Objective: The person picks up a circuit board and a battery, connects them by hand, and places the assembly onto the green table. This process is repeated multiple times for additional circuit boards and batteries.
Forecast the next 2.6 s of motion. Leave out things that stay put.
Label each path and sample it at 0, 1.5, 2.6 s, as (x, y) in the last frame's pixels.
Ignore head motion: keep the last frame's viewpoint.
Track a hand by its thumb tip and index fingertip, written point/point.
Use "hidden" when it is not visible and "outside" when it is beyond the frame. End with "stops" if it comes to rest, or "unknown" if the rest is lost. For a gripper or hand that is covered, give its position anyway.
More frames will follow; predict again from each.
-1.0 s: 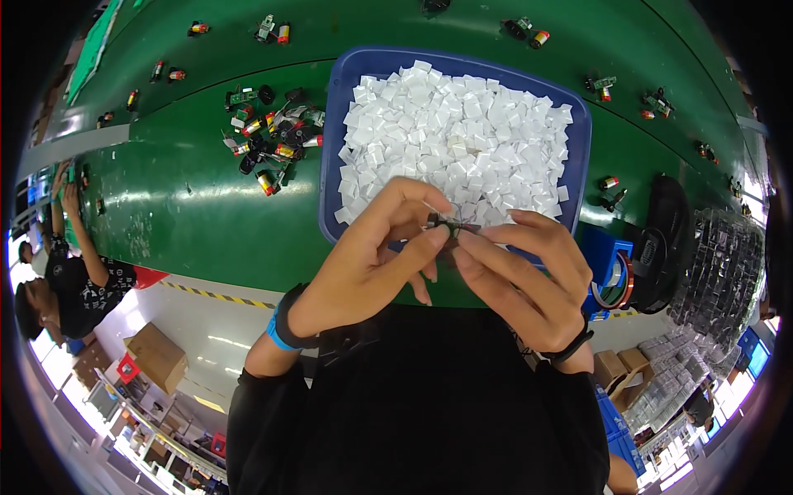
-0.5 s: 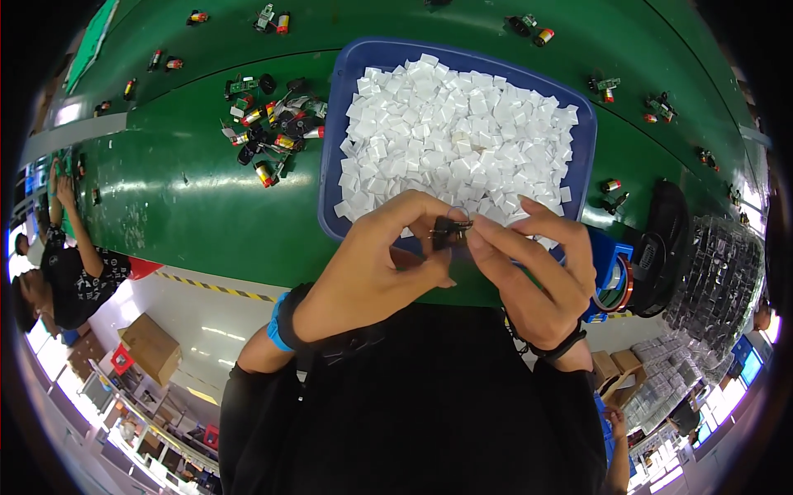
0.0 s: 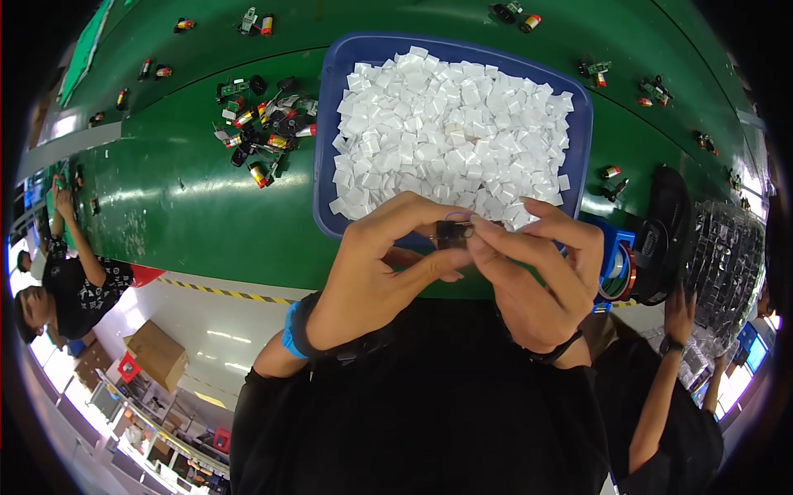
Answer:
circuit board and battery assembly: (452, 233) (441, 249) (244, 31)
left hand: (456, 256)/(467, 216) (439, 268)/(444, 231) (231, 27)/(230, 18)
right hand: (477, 251)/(481, 238) (461, 260)/(478, 224) (475, 242)/(482, 201)

